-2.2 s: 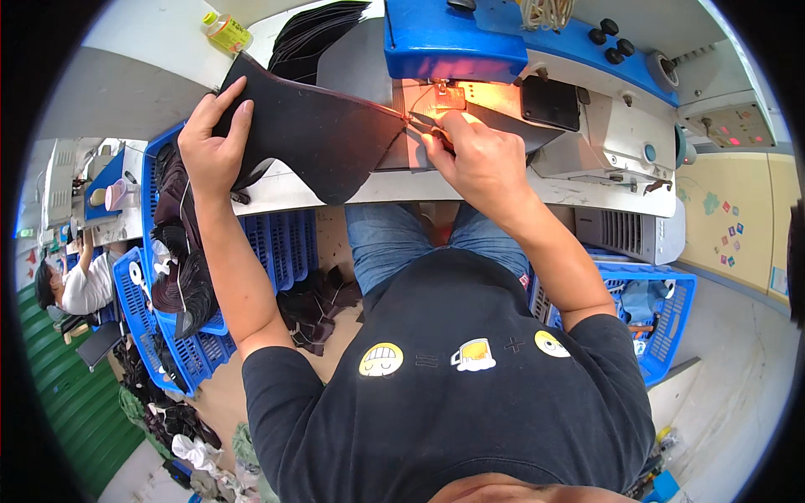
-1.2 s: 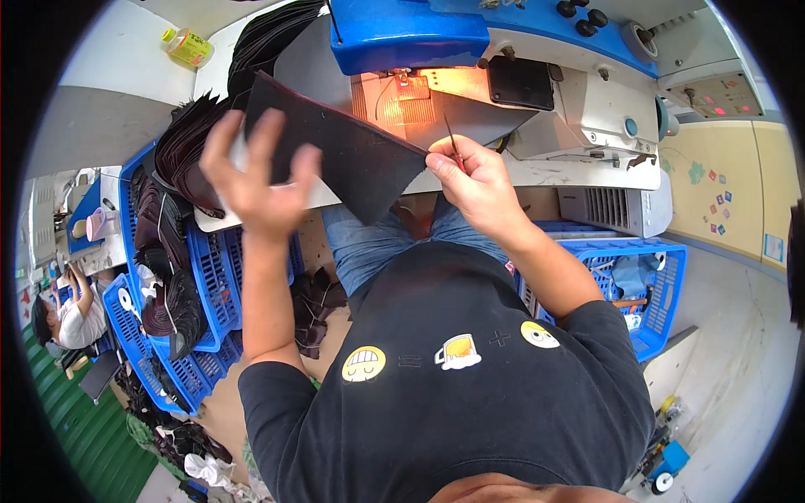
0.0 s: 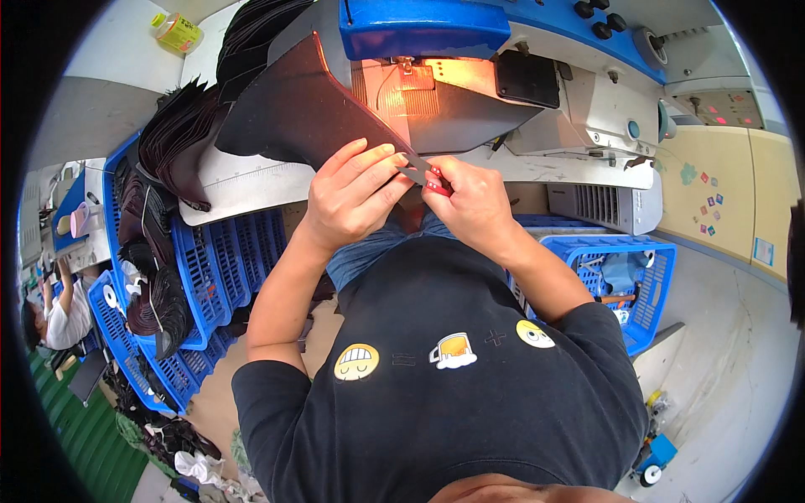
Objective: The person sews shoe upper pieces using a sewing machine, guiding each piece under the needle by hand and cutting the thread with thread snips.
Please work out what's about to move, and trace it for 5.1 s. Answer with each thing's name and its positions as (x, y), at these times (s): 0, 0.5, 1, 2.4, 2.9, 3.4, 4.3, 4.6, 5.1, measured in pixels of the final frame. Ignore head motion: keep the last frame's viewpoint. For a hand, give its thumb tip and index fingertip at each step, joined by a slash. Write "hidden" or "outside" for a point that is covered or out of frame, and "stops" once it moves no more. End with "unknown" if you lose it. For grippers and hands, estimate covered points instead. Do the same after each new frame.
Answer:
red-handled thread snips: (428, 177) (438, 172) (445, 162) (467, 136) (476, 132) (490, 131) (468, 122) (482, 122) (478, 107)
black shoe upper piece: (308, 116) (301, 111) (302, 111) (118, 145) (127, 130) (130, 128) hidden hidden hidden
left hand: (394, 183)/(407, 172) (382, 176)/(400, 164) (383, 176)/(395, 166) (134, 142)/(134, 142) (126, 160)/(113, 169) (118, 162)/(116, 165) (168, 121)/(156, 120) (268, 94)/(255, 73) (247, 88)/(236, 70)
right hand: (424, 184)/(429, 168) (426, 180)/(427, 158) (426, 173)/(424, 167) (446, 140)/(450, 127) (450, 132)/(453, 123) (462, 126)/(465, 126) (442, 122)/(461, 126) (454, 120)/(452, 122) (456, 113)/(442, 115)

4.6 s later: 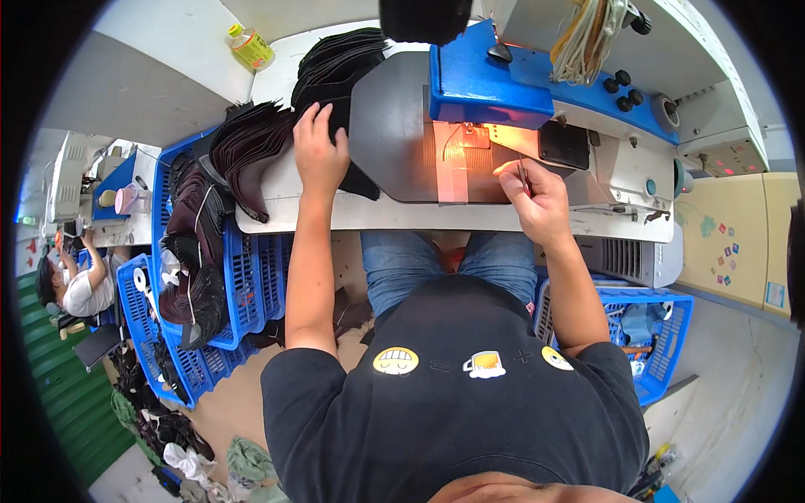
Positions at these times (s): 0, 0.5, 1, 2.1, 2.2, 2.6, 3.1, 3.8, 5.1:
red-handled thread snips: (525, 179) (522, 166) (524, 157) hidden hidden hidden hidden (501, 233) (525, 202)
black shoe upper piece: (346, 157) (346, 157) (346, 157) (346, 157) (346, 157) (346, 157) (348, 161) (266, 224) (457, 208)
left hand: (339, 128)/(330, 106) (322, 118)/(314, 100) (438, 166)/(432, 134) (426, 126)/(427, 116) (426, 126)/(427, 116) (428, 125)/(430, 115) (361, 114)/(367, 103) (202, 210)/(192, 206) (421, 150)/(437, 133)
right hand: (502, 175)/(499, 176) (504, 170)/(493, 170) (505, 162)/(488, 162) outside outside outside unknown

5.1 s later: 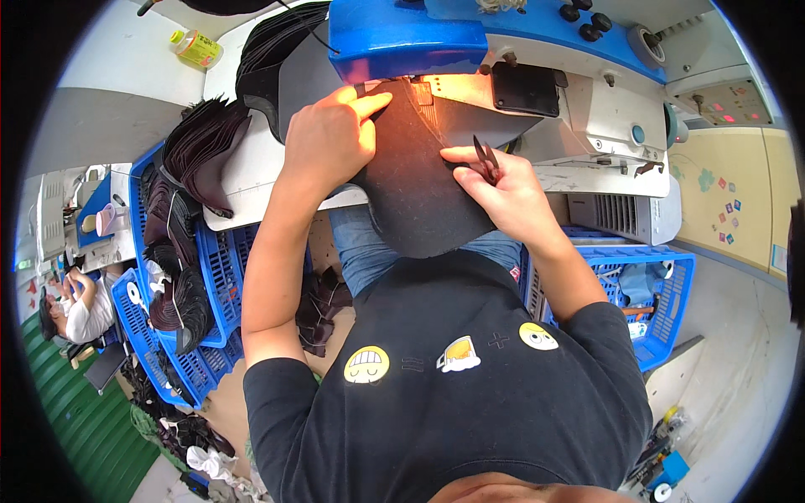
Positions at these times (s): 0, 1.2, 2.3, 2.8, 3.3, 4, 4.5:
red-handled thread snips: (487, 161) (437, 143) (418, 117) (398, 95) (419, 110) (422, 112) (426, 115)
black shoe upper piece: (415, 176) (363, 112) (301, 75) (287, 88) (209, 143) (182, 142) hidden
left hand: (363, 120)/(380, 98) (369, 53)/(364, 32) (311, 19)/outside (267, 34)/(243, 17) (151, 125)/(146, 124) (138, 156)/(170, 136) (167, 115)/(179, 118)
right hand: (459, 174)/(444, 154) (440, 148)/(430, 130) (402, 133)/(434, 115) (400, 106)/(419, 94) (408, 120)/(430, 102) stops

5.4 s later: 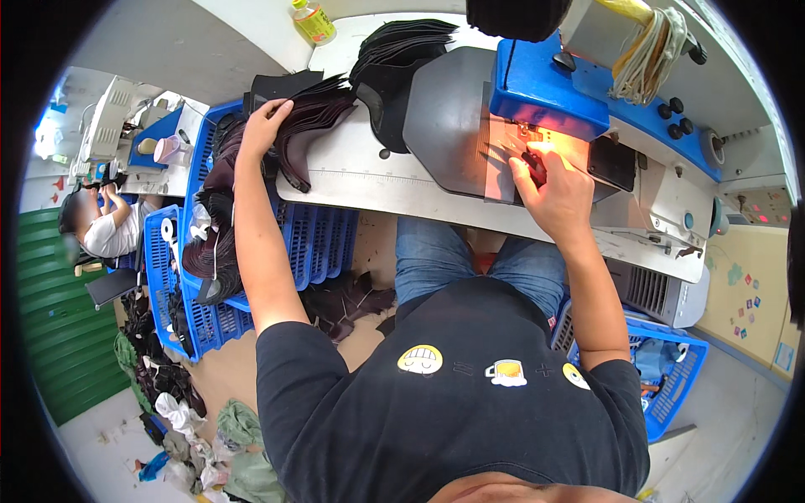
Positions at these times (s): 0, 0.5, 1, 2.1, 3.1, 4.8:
red-handled thread snips: (526, 161) (527, 159) (520, 157) (524, 240) (567, 230) (489, 160)
black shoe upper piece: (385, 113) (385, 113) (402, 119) (518, 205) (531, 214) (427, 82)
left hand: (290, 100)/(285, 99) (398, 87)/(395, 62) (383, 104)/(388, 95) (452, 149)/(482, 132) (499, 167)/(498, 127) (445, 47)/(443, 24)
right hand: (514, 165)/(534, 155) (518, 163)/(536, 151) (511, 164)/(531, 151) (505, 243)/(500, 204) (557, 235)/(551, 215) (486, 169)/(490, 143)

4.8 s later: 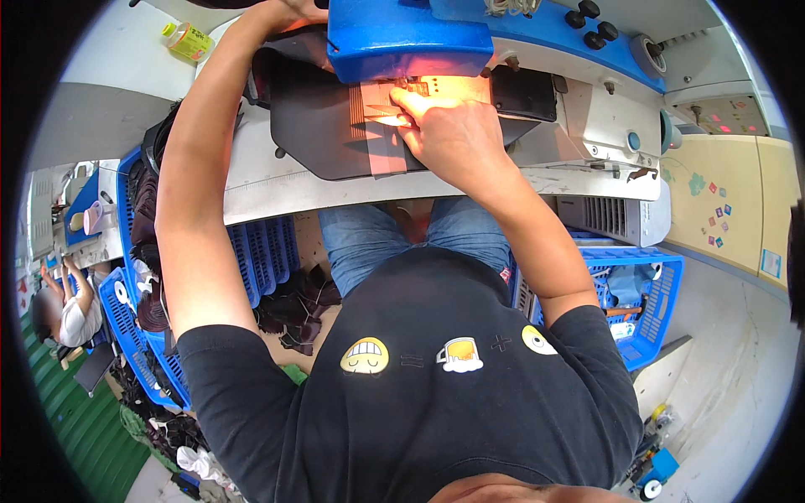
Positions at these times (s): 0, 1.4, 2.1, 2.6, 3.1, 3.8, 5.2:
red-handled thread snips: (400, 118) (429, 106) (431, 108) (426, 111) (427, 110) (430, 111) (424, 113)
black shoe upper piece: (308, 53) (194, 87) hidden hidden hidden hidden hidden
stack of maroon-edged shoe uppers: (214, 116) (214, 116) (214, 116) (215, 122) (225, 131) (233, 115) (225, 108)
left hand: (344, 12)/outside (169, 91)/(174, 98) (177, 75)/(185, 88) (214, 101)/(212, 96) (187, 115)/(209, 115) (182, 101)/(176, 97) (217, 127)/(177, 123)
right hand: (398, 129)/(398, 101) (419, 112)/(439, 97) (422, 113)/(440, 98) (419, 117)/(432, 98) (417, 118)/(436, 101) (422, 115)/(438, 100) (413, 123)/(431, 104)

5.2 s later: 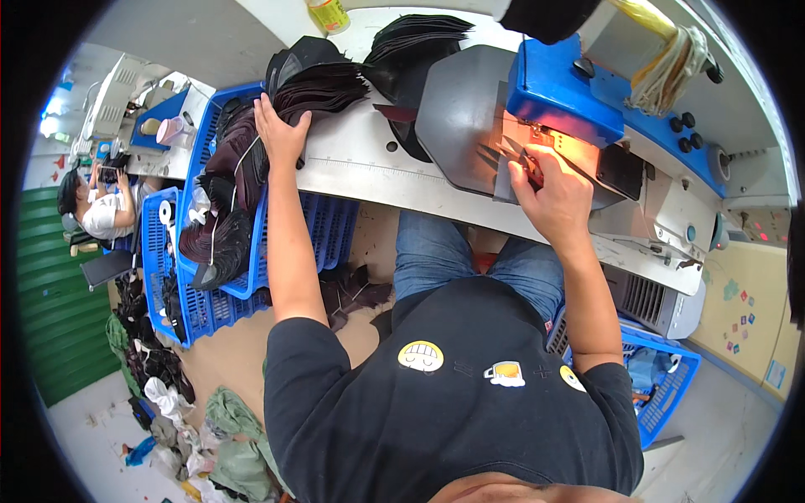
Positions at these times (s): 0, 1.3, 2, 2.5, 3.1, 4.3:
red-handled thread snips: (522, 161) (525, 216) (570, 222) (573, 239) (575, 243) (577, 230)
black shoe upper piece: (405, 126) (469, 182) (508, 212) (517, 217) stops
stack of maroon-edged shoe uppers: (317, 96) (356, 93) stops
left hand: (307, 111)/(268, 93) (451, 133)/(442, 78) (480, 141)/(503, 131) (498, 154)/(509, 132) (489, 152)/(506, 135) (515, 160)/(510, 126)
right hand: (512, 167)/(530, 154) (500, 230)/(507, 212) (548, 229)/(543, 215) (560, 243)/(556, 225) (563, 246)/(557, 229) (565, 233)/(565, 218)

